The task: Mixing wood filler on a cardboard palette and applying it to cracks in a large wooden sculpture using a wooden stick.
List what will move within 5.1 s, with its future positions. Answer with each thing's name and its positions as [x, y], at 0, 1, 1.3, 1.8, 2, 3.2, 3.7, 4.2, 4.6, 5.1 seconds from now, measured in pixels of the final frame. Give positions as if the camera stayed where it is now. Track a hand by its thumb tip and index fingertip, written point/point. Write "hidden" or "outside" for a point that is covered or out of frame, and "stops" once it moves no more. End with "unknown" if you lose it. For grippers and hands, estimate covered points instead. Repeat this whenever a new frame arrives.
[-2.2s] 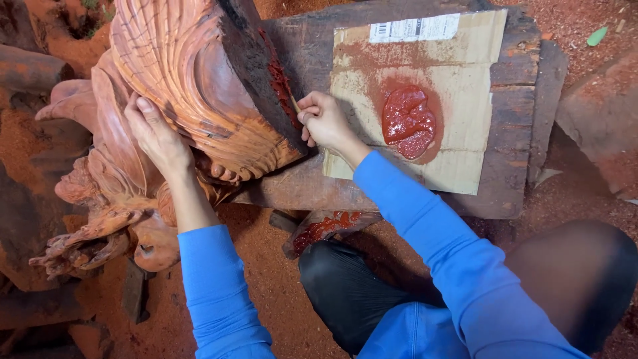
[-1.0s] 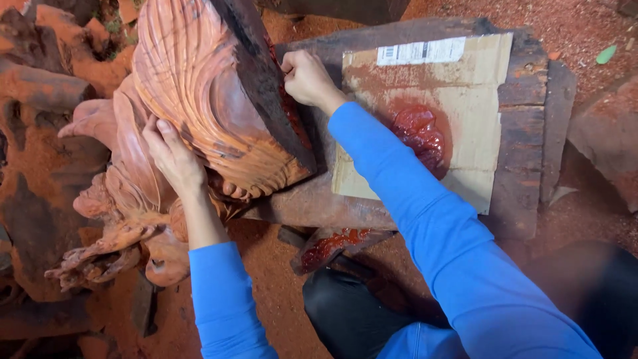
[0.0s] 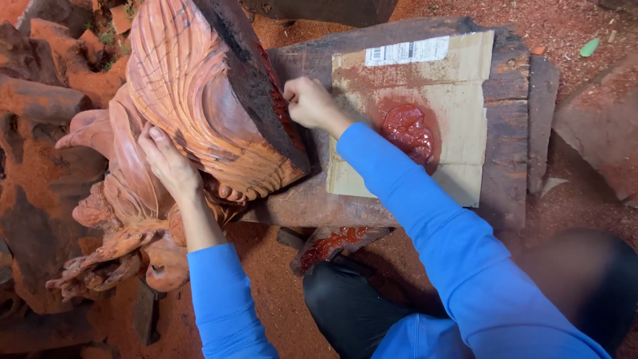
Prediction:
thin wooden stick: [283, 97] [314, 179] [321, 174] [312, 166] [310, 160] hidden hidden [274, 86] [292, 130] [302, 157]
left hand: [154, 131]/[154, 121] [161, 134]/[158, 125] [160, 134]/[158, 125] [162, 134]/[160, 125] [162, 134]/[159, 127] [152, 140]/[149, 132] stops
right hand: [290, 105]/[282, 104] [325, 196]/[319, 191] [330, 190]/[324, 181] [326, 185]/[318, 176] [318, 179]/[315, 171] [257, 56]/[256, 60] [276, 84]/[270, 84] [291, 98]/[287, 100] [307, 141]/[298, 140] [322, 173]/[310, 167]

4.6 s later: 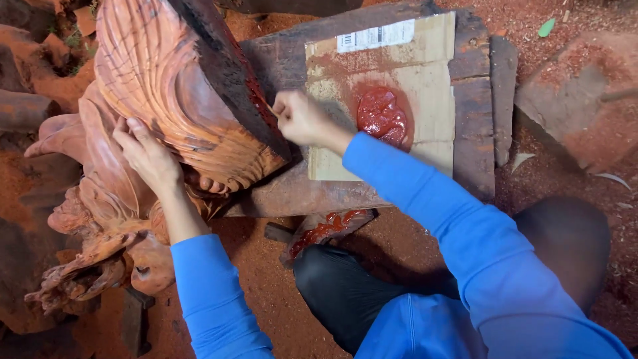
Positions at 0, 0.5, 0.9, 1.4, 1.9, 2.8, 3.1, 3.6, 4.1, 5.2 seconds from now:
thin wooden stick: [271, 110] [283, 138] [314, 174] [438, 122] [423, 140] [445, 123] [442, 132] [442, 136] [444, 118] [247, 21]
left hand: [132, 123]/[126, 116] [129, 123]/[121, 116] [121, 124]/[115, 114] [360, 184]/[351, 168] [376, 172]/[361, 159] [585, 356]/[568, 358] [575, 349]/[577, 353] [353, 183]/[335, 178] [351, 174]/[325, 164] [343, 162]/[322, 158]
right hand: [287, 120]/[278, 119] [305, 153]/[291, 147] [337, 192]/[325, 184] [459, 138]/[455, 131] [437, 157]/[435, 143] [458, 138]/[460, 126] [459, 146]/[460, 136] [460, 152]/[458, 144] [457, 136]/[456, 122] [262, 31]/[258, 31]

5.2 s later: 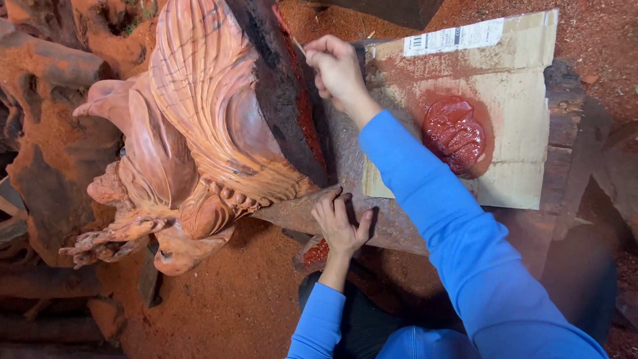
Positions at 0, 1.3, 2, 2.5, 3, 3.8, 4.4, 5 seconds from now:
thin wooden stick: [297, 44] [302, 53] [328, 76] [317, 56] [325, 118] [512, 202] hidden hidden
left hand: [371, 209]/[350, 196] [372, 207]/[351, 195] [375, 210]/[353, 198] [376, 211]/[354, 200] [380, 212]/[357, 200] [392, 233]/[374, 214] [260, 299]/[270, 293] [316, 276]/[318, 272]
right hand: [311, 56]/[307, 56] [314, 66]/[310, 67] [344, 98]/[338, 94] [328, 69]/[324, 67] [328, 124]/[325, 122] [526, 231]/[532, 233] [437, 286]/[433, 287] [457, 251]/[455, 249]

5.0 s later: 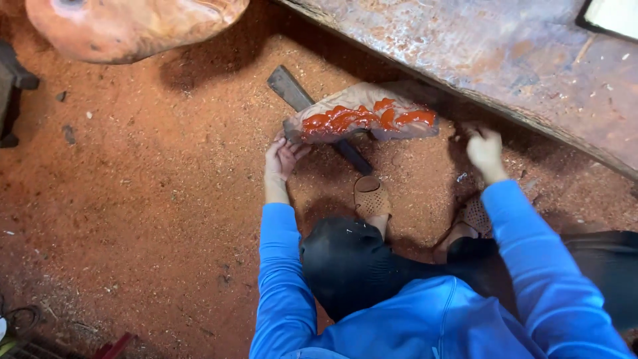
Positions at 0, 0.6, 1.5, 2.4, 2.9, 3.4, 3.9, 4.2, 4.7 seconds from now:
flat dark wood slab with red filler: [361, 116] [399, 121] [454, 182] [547, 260] outside outside outside outside outside
left hand: [281, 139]/[285, 134] [333, 182]/[320, 172] [270, 177]/[276, 160] [170, 220]/[177, 198] [136, 197]/[139, 174] [109, 9]/[122, 2] unknown
right hand: [462, 129]/[459, 128] [410, 133]/[404, 138] [459, 131]/[423, 128] [447, 236]/[432, 198] outside unknown

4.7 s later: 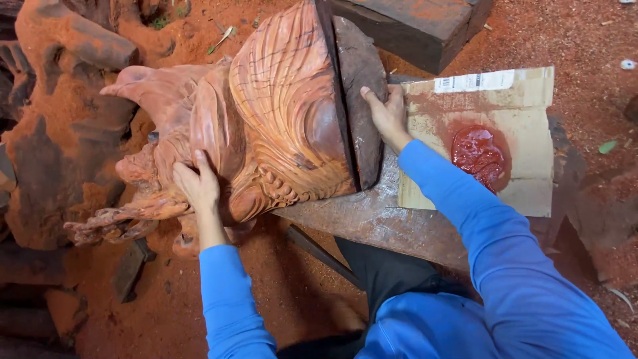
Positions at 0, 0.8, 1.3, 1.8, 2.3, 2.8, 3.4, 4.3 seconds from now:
left hand: [200, 152]/[194, 164] [238, 108]/[210, 87] [240, 109]/[212, 86] [247, 90]/[212, 72] [249, 93]/[233, 84] [248, 95]/[238, 97] [250, 94]/[233, 88] [246, 97]/[231, 91]
right hand: [362, 90]/[380, 90] [366, 83]/[384, 85] [366, 88]/[392, 83] [360, 89]/[391, 81] [363, 92]/[393, 83] [364, 90]/[390, 80] [364, 91]/[387, 82] [360, 93]/[381, 90]

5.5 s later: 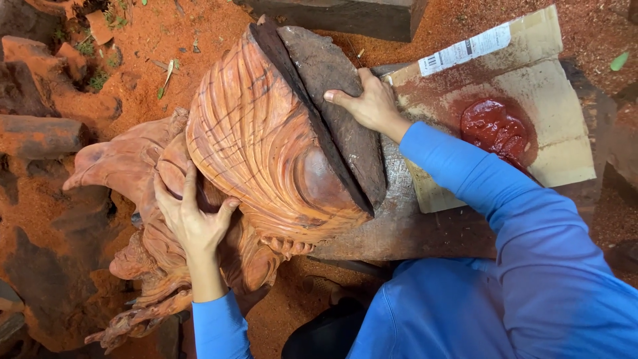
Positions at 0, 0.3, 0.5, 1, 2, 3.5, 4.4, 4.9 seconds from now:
flat dark wood slab with red filler: [341, 110] [339, 111] [341, 115] [346, 112] [349, 122] [339, 109] stops
left hand: [246, 202]/[195, 164] [240, 195]/[191, 164] [244, 199]/[194, 163] [253, 204]/[210, 172] [245, 196]/[205, 170] stops
right hand: [328, 95]/[351, 82] [330, 100]/[355, 79] [328, 100]/[351, 86] [330, 100]/[353, 87] [341, 101]/[359, 79] [301, 29]/[322, 47] [314, 97]/[323, 42] [315, 97]/[324, 34]

